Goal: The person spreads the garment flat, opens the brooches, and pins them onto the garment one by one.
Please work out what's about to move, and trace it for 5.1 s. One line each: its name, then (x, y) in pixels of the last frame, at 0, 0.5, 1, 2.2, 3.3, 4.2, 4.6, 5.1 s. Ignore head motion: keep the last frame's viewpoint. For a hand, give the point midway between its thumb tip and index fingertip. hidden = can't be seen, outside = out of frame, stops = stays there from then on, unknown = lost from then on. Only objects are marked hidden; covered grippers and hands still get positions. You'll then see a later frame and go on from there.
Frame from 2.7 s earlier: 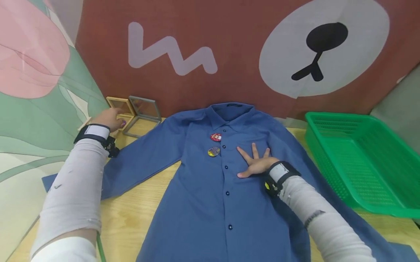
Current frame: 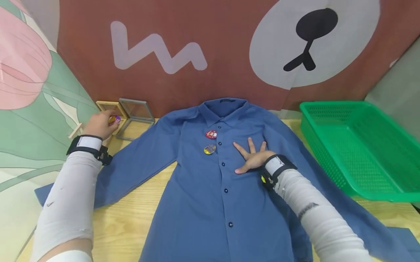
purple round cartoon badge: (115, 119) (134, 125) (172, 140) (235, 173) (249, 151) (233, 151) (230, 149) (229, 143)
left hand: (118, 119) (139, 121) (178, 138) (242, 171) (246, 158) (234, 157) (232, 157) (226, 150)
right hand: (237, 158) (237, 157) (236, 157) (244, 146) (257, 147) (240, 151) (238, 154) (241, 148)

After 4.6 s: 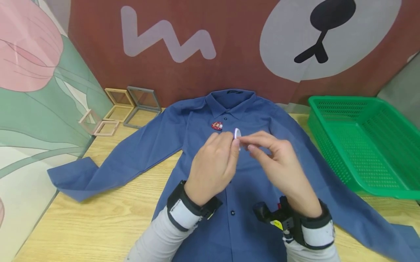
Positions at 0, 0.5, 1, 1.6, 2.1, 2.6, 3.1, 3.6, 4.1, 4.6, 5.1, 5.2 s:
purple round cartoon badge: (237, 138) (236, 132) (241, 135) (230, 146) (231, 142) (231, 141) (226, 147) (227, 142) (230, 139) (237, 136) stops
left hand: (239, 147) (232, 140) (235, 140) (234, 140) (233, 137) (227, 139) (231, 143) (231, 137) (228, 134) (228, 137) (231, 137) (231, 137)
right hand: (244, 144) (248, 138) (249, 136) (238, 144) (228, 150) (231, 149) (225, 156) (222, 153) (227, 147) (243, 139) stops

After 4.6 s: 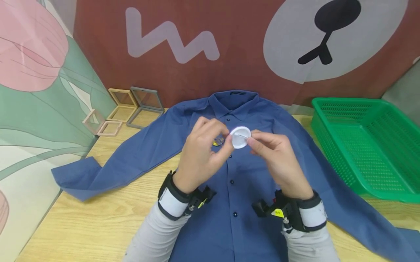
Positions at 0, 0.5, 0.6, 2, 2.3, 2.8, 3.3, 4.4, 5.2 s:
purple round cartoon badge: (240, 137) (241, 140) (241, 140) (245, 141) (243, 141) (244, 141) (241, 141) (222, 135) (216, 147)
left hand: (232, 138) (235, 137) (235, 138) (238, 140) (237, 137) (245, 142) (244, 142) (227, 135) (219, 148)
right hand: (246, 140) (247, 141) (248, 140) (244, 140) (244, 140) (245, 139) (243, 137) (222, 153) (226, 158)

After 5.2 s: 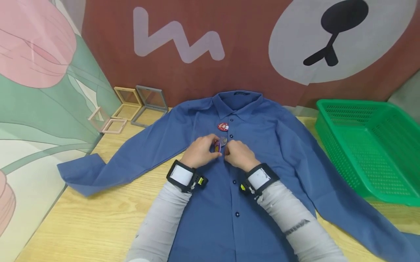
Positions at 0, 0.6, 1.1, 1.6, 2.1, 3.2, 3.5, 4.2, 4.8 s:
right hand: (229, 158) (229, 155) (227, 157) (228, 154) (227, 154) (227, 154) (228, 150) (227, 152) (227, 153)

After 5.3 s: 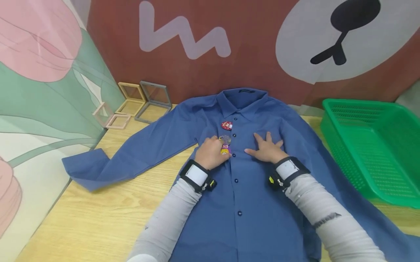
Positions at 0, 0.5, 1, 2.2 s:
left hand: (229, 151) (231, 152) (212, 151) unknown
right hand: (253, 141) (258, 141) (267, 138) unknown

